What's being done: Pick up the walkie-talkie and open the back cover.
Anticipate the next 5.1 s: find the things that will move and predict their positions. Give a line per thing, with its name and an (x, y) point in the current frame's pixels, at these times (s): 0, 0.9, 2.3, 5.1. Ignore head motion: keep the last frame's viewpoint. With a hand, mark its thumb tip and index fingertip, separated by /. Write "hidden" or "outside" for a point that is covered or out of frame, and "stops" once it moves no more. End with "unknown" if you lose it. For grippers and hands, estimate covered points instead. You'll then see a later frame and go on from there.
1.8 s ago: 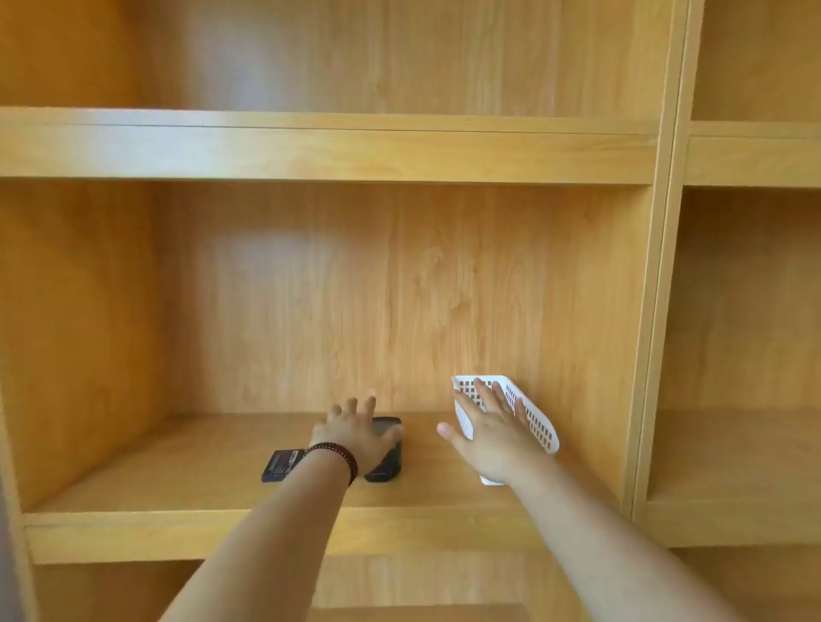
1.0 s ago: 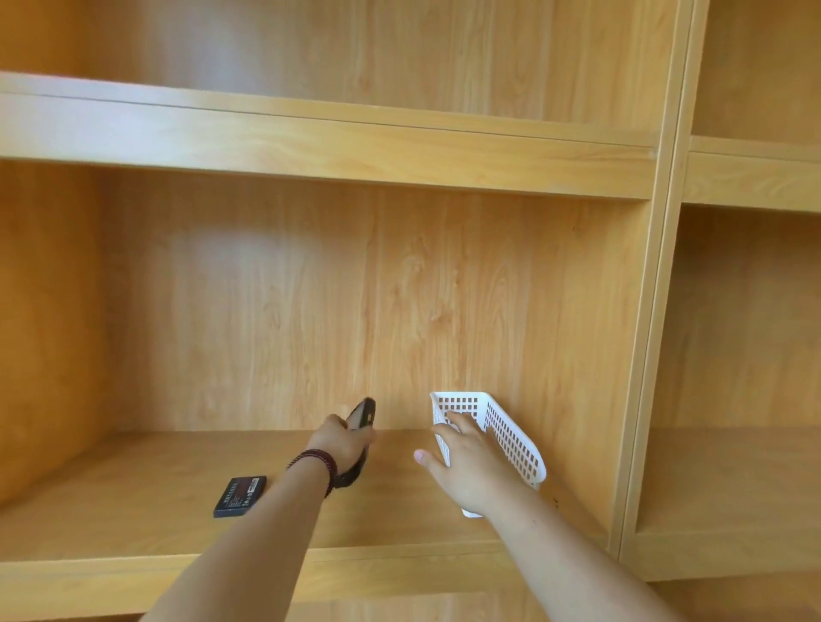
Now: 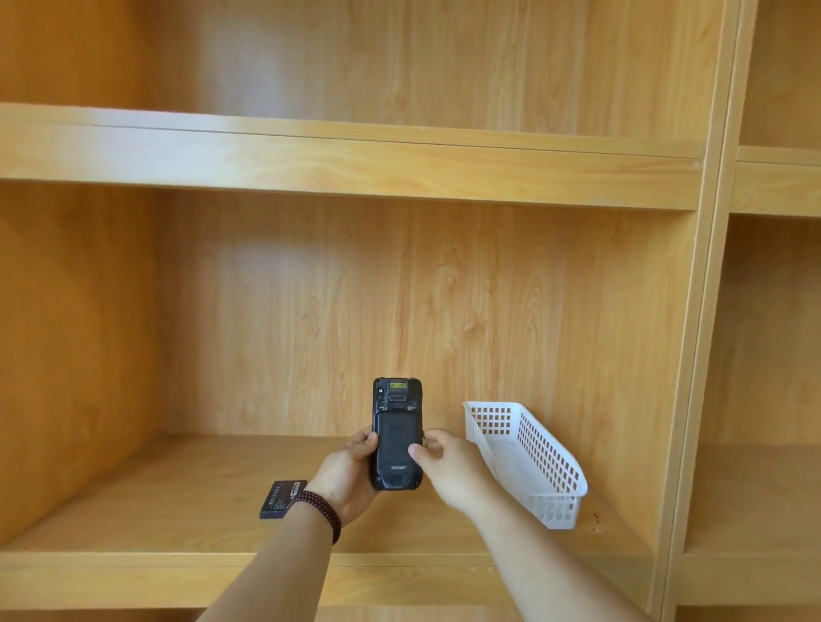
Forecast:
black handheld walkie-talkie: (396, 433) (396, 444) (394, 457) (401, 454)
black plastic back cover: (398, 444) (396, 455) (396, 467) (402, 462)
left hand: (376, 436)/(396, 430) (377, 402)/(385, 387) stops
right hand: (414, 441)/(416, 433) (413, 440)/(422, 419) (423, 442)/(430, 433) (412, 410)/(409, 396)

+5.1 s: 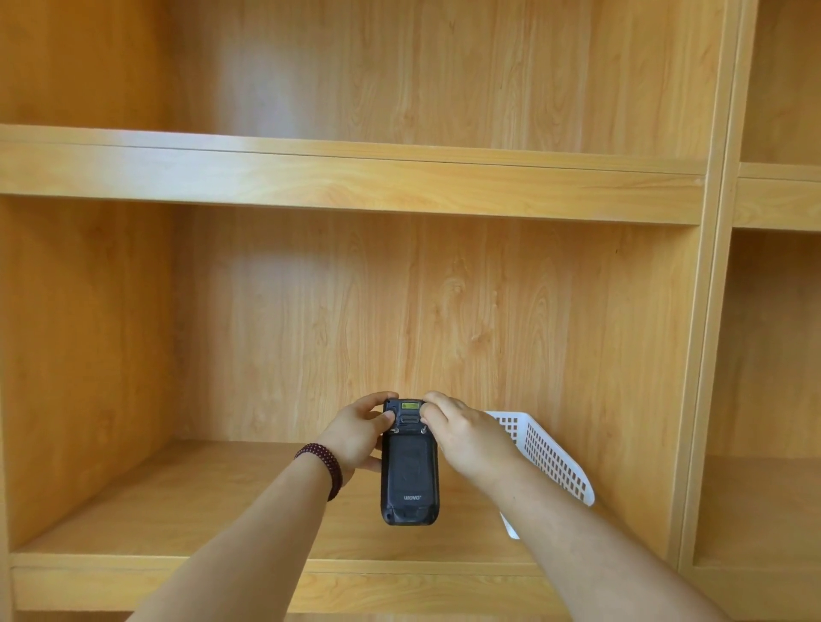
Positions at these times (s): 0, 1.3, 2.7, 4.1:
right hand: (421, 419)/(417, 405) (425, 444)/(431, 422) (426, 436)/(429, 416) (419, 433)/(427, 408)

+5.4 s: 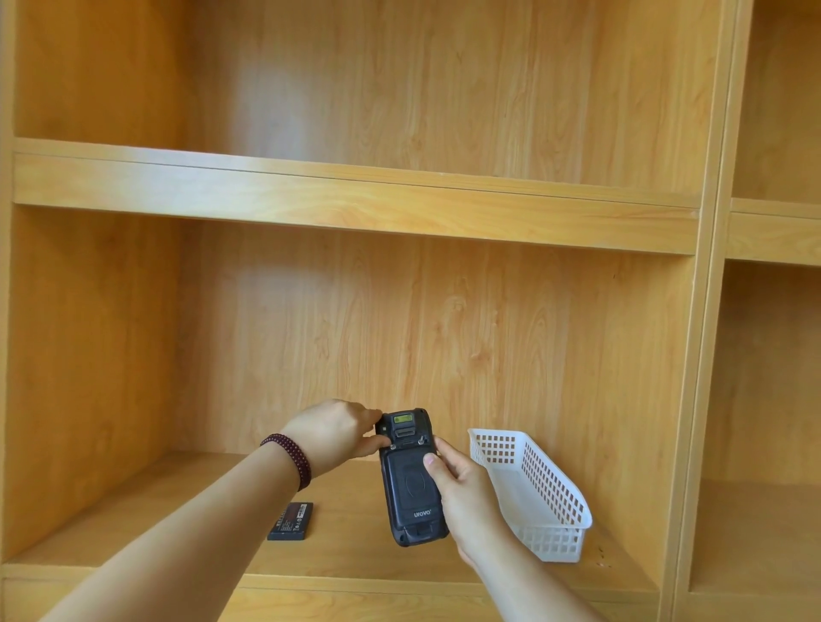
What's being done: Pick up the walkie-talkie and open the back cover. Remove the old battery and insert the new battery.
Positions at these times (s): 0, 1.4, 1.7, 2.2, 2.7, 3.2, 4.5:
black handheld walkie-talkie: (412, 477) (415, 469) (410, 461) (410, 462) (397, 467) (397, 465) (375, 464)
black plastic back cover: (413, 486) (416, 480) (410, 474) (412, 476) (395, 484) (393, 474) (433, 500)
left hand: (389, 429)/(377, 410) (391, 420)/(388, 408) (390, 413)/(390, 400) (393, 409)/(394, 396) (384, 416)/(385, 400) (386, 416)/(388, 400) (362, 417)/(363, 402)
right hand: (427, 457)/(426, 433) (430, 450)/(431, 427) (427, 444)/(425, 430) (426, 442)/(420, 420) (395, 457)/(396, 434) (369, 473)/(399, 436) (426, 500)/(440, 499)

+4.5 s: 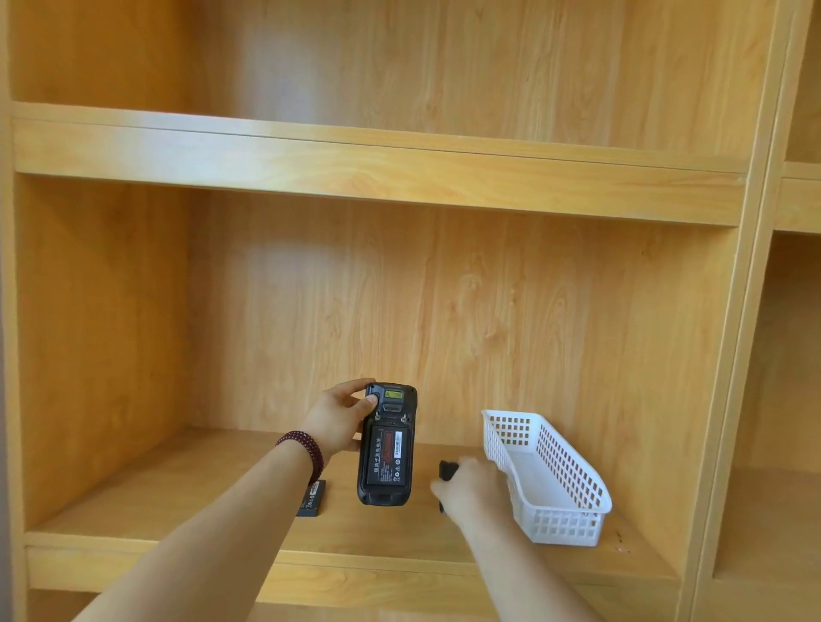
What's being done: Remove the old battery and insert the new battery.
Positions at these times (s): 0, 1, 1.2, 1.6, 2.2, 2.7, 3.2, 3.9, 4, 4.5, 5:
black handheld walkie-talkie: (387, 444) (398, 440) (397, 439) (400, 441) (402, 439) (403, 434) (403, 434) (407, 436) (409, 435) (413, 439) (414, 454)
black plastic back cover: (448, 481) (465, 519) stops
black battery with red and white label: (386, 455) (396, 451) (395, 451) (400, 453) (400, 452) (404, 448) (404, 447) (495, 400) (515, 402) (524, 463) (533, 495)
left hand: (375, 397)/(375, 382) (386, 392)/(388, 378) (384, 390)/(386, 377) (388, 391)/(391, 379) (390, 391)/(393, 378) (386, 386)/(388, 374) (388, 392)/(390, 379) (391, 391)/(393, 378) (393, 391)/(394, 378) (397, 395)/(397, 382) (400, 408)/(397, 395)
right hand: (440, 480)/(453, 479) (395, 467)/(396, 431) (394, 486)/(393, 446) (398, 480)/(398, 455) (401, 491)/(405, 465) (397, 477)/(401, 456) (383, 453)/(408, 434) (482, 410)/(508, 390) (503, 412)/(529, 397) (517, 462)/(528, 465) (531, 492)/(533, 490)

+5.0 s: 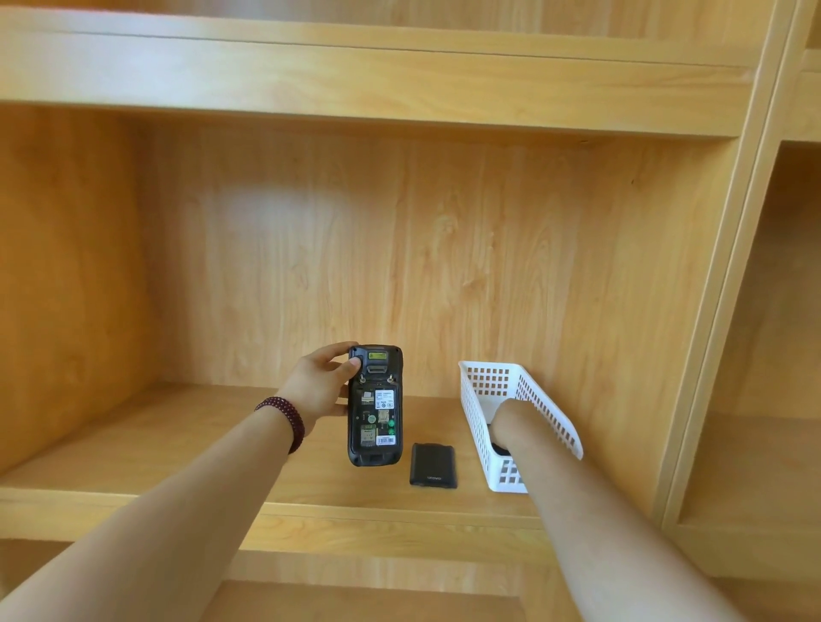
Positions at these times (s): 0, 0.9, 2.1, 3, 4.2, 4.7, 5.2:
black handheld walkie-talkie: (375, 405) (360, 389) (369, 410) (373, 386) (383, 385) (374, 379) (369, 372)
black battery with red and white label: (269, 456) (269, 456) (261, 460) (326, 362) (363, 400) (359, 395) (349, 385)
left hand: (358, 359)/(358, 346) (339, 341)/(345, 325) (286, 460)/(272, 455) (329, 354)/(328, 347) (385, 397)/(374, 383) (372, 414)/(373, 373) (365, 401)/(371, 366)
right hand: (501, 442)/(503, 440) (378, 388)/(369, 391) (387, 411)/(380, 410) (390, 390)/(382, 388) (399, 386)/(384, 387) (393, 383)/(379, 374) (386, 376)/(372, 368)

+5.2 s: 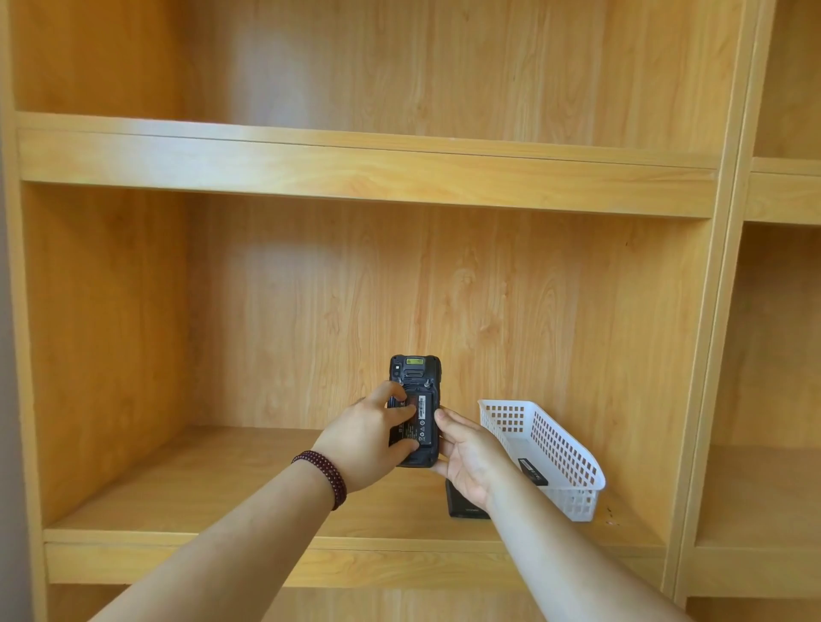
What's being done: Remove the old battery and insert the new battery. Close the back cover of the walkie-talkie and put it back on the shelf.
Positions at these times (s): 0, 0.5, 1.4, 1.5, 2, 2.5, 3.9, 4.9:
black handheld walkie-talkie: (416, 410) (411, 408) (407, 426) (408, 424) (399, 426) (397, 424) (404, 419) (399, 425)
black plastic back cover: (462, 503) (462, 503) (462, 503) (462, 503) (462, 503) (462, 499) (430, 427) (410, 429)
black battery with red and white label: (413, 421) (407, 420) (407, 437) (408, 434) (399, 436) (397, 436) (401, 429) (386, 431)
left hand: (418, 436)/(418, 405) (408, 429)/(407, 395) (395, 429)/(388, 423) (396, 425)/(392, 417) (389, 429)/(388, 416) (386, 427)/(387, 412) (398, 422)/(400, 408) (382, 384)/(392, 401)
right hand: (432, 413)/(417, 406) (428, 412)/(415, 404) (415, 435)/(405, 425) (415, 433)/(407, 423) (455, 462)/(459, 465) (435, 491)/(470, 486) (439, 417)/(436, 397) (422, 412)/(422, 397)

